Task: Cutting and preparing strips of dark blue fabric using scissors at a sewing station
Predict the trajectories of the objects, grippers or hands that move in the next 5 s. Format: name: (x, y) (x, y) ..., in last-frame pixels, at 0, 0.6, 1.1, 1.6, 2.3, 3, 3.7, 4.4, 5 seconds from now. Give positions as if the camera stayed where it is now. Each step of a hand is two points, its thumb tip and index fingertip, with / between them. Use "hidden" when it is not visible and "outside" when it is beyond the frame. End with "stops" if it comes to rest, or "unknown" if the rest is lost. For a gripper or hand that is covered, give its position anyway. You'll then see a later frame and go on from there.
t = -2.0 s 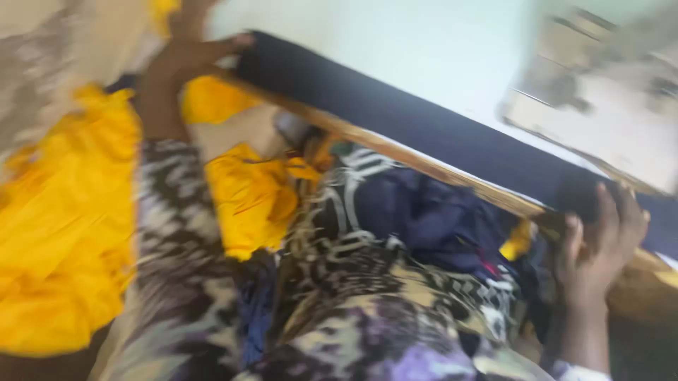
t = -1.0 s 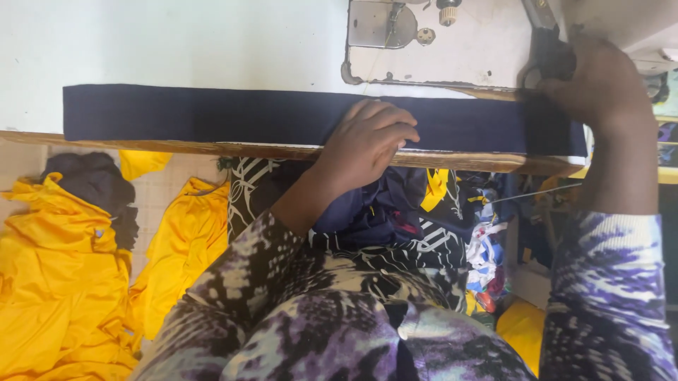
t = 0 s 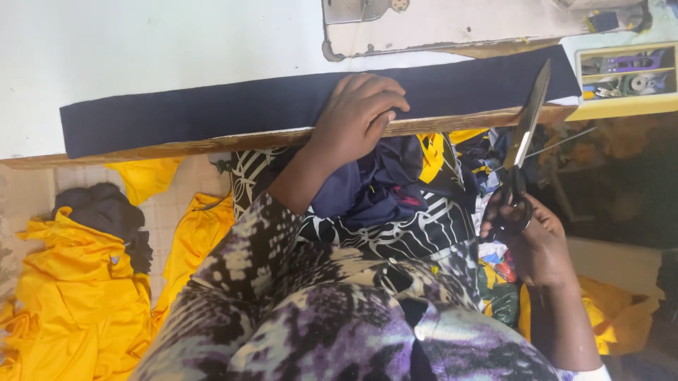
black-handled scissors: (516, 169) (467, 219) (457, 206) (438, 181) (433, 172) (435, 165) (433, 160) (436, 152) (517, 41)
dark blue fabric strip: (275, 106) (275, 106) (275, 106) (275, 106) (261, 99) (259, 99) (258, 98) (261, 96) (245, 105)
left hand: (387, 112)/(405, 112) (402, 121)/(405, 110) (399, 113)/(403, 110) (397, 113)/(407, 106) (397, 109)/(411, 102) (389, 102)/(410, 97) (396, 108)/(418, 91) (395, 112)/(421, 96) (454, 74)/(465, 67)
right hand: (506, 211)/(503, 217) (503, 273)/(471, 288) (496, 255)/(461, 273) (467, 227)/(434, 236) (443, 212)/(433, 228) (461, 214)/(430, 232) (448, 208)/(425, 219) (432, 199)/(442, 218) (507, 85)/(529, 87)

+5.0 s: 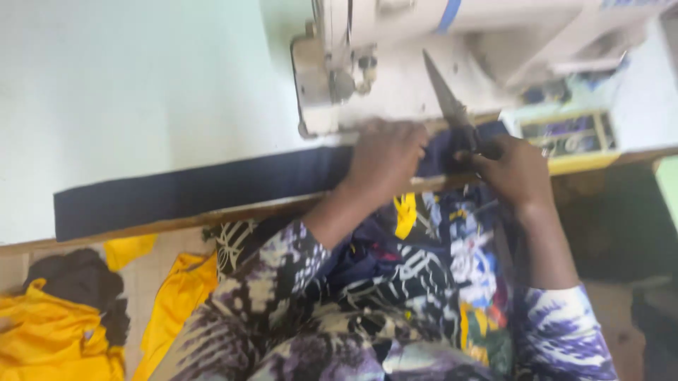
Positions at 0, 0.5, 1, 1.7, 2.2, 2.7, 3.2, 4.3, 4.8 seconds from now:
black-handled scissors: (462, 122) (445, 96) stops
short dark blue fabric piece: (443, 151) (336, 221) (258, 240) (150, 309) (232, 188) (236, 185) (233, 187) (229, 184) (246, 187)
left hand: (413, 151)/(421, 145) (344, 195)/(331, 179) (188, 225)/(184, 203) outside (66, 207)/(50, 197) (83, 203)/(70, 195) (34, 208)/(53, 194) (68, 202)/(46, 182) (86, 211)/(50, 185)
right hand: (460, 155)/(480, 154) (431, 135)/(427, 143) (398, 184)/(403, 193) (306, 328)/(311, 337) (373, 173)/(375, 165) (377, 165)/(379, 153) (388, 162)/(383, 146) (400, 186)/(388, 179) (403, 187)/(397, 174)

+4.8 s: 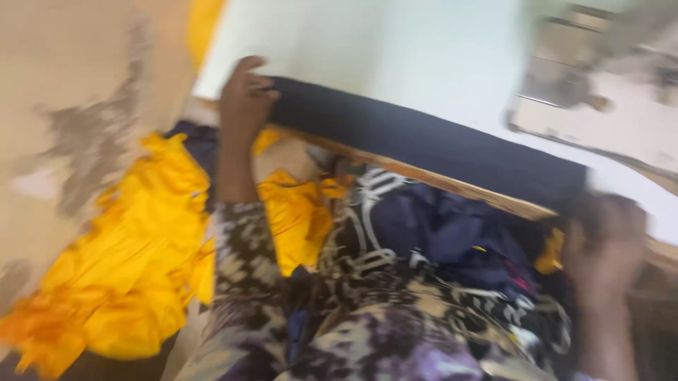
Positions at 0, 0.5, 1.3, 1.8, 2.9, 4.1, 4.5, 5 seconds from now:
short dark blue fabric piece: (418, 143) (418, 138) (407, 135) (434, 135) hidden hidden hidden hidden
long dark blue fabric strip: hidden hidden hidden hidden hidden (555, 237) (461, 229) (507, 207)
left hand: (274, 98)/(264, 63) (273, 94)/(263, 80) (273, 87)/(273, 87) (375, 56)/(360, 55) (446, 237)/(458, 225) (360, 204)/(369, 187) (484, 208)/(498, 170) (455, 166)/(457, 121)
right hand: (579, 222)/(582, 206) (544, 209)/(551, 185) (620, 214)/(623, 198) (627, 217)/(622, 201) unknown

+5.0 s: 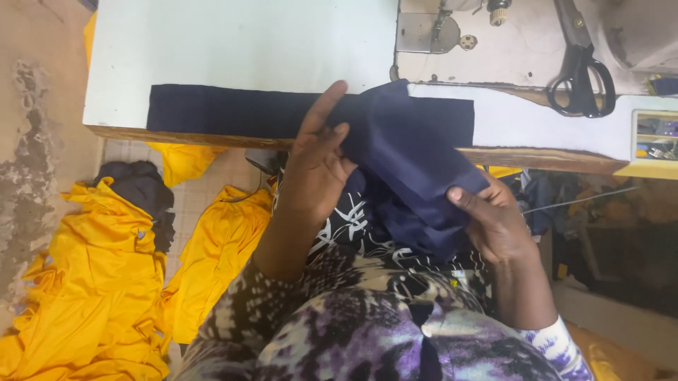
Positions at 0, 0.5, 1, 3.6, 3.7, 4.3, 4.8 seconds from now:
dark blue fabric strip: (297, 113) (297, 113) (297, 113) (297, 113) (297, 113) (297, 113) (333, 115)
long dark blue fabric strip: (413, 159) (413, 207) (413, 195) hidden (410, 199) (415, 198) (385, 197)
left hand: (341, 131)/(337, 89) (345, 209)/(354, 194) (409, 181)/(403, 175) (172, 216)/(178, 200) (227, 187)/(242, 162) (417, 191)/(415, 186) (396, 177)/(390, 158)
right hand: (448, 193)/(445, 176) (443, 195)/(442, 168) (444, 182)/(432, 170) unknown

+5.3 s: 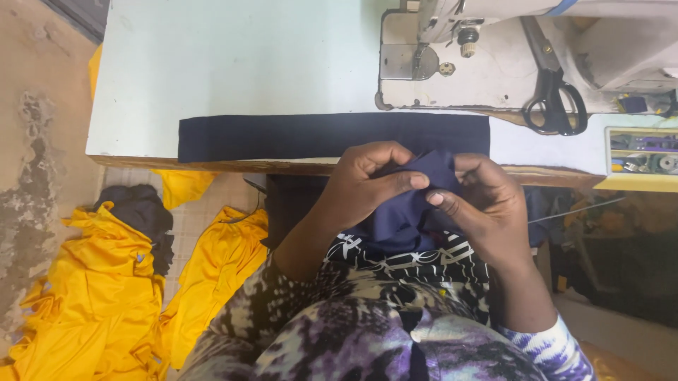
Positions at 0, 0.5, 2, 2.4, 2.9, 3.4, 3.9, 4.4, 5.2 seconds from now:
black-handled scissors: (550, 78) (550, 78) (550, 78) (550, 78) (549, 69) (554, 133) (393, 208) (265, 222) (223, 210)
long dark blue fabric strip: (411, 199) (427, 189) (316, 139) (343, 125) (355, 111) (347, 112) (342, 121) (339, 119) (338, 116)
left hand: (427, 181)/(423, 173) (434, 180)/(422, 181) (158, 114)/(160, 117) (184, 115)/(184, 119) (216, 123)/(210, 132) (216, 124)/(214, 129) (217, 128)/(218, 131) (217, 138)/(219, 125) (208, 129)/(209, 120)
right hand: (434, 197)/(439, 166) (438, 186)/(443, 176) (483, 139)/(499, 140) (515, 105)/(525, 99) (550, 71)/(565, 58) (543, 167)/(579, 184) (426, 253)/(418, 265) (304, 238)/(306, 268) (263, 219)/(262, 254)

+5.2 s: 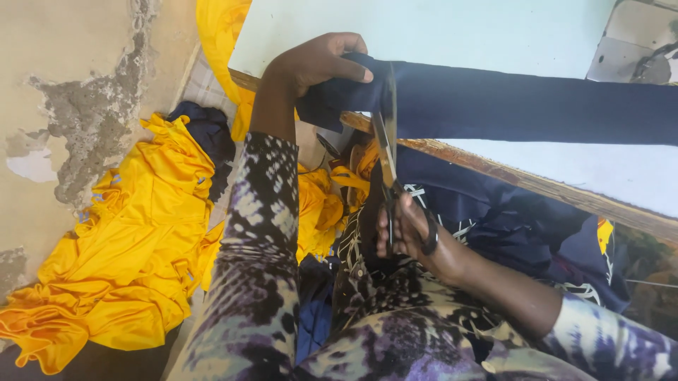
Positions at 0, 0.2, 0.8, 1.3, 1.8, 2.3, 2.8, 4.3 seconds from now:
black-handled scissors: (390, 178) (385, 167) (385, 169) (390, 163) (588, 237) outside outside outside
long dark blue fabric strip: (514, 106) (512, 105) (517, 106) (524, 105) (558, 108) (558, 108) (558, 108) hidden
dark blue fabric offcut: hidden hidden hidden hidden (339, 90) (382, 117) (571, 227) (556, 110)
left hand: (372, 78)/(366, 68) (372, 91)/(367, 73) (372, 94)/(365, 67) (371, 92)/(365, 67) (369, 70)/(369, 67) (399, 83)/(365, 115) (622, 192)/(572, 206) (406, 85)/(397, 89)
right hand: (411, 198)/(383, 230) (400, 189)/(374, 218) (373, 198)/(375, 215) (377, 190)/(383, 209) (597, 288)/(568, 290) outside (619, 209)/(623, 172) outside

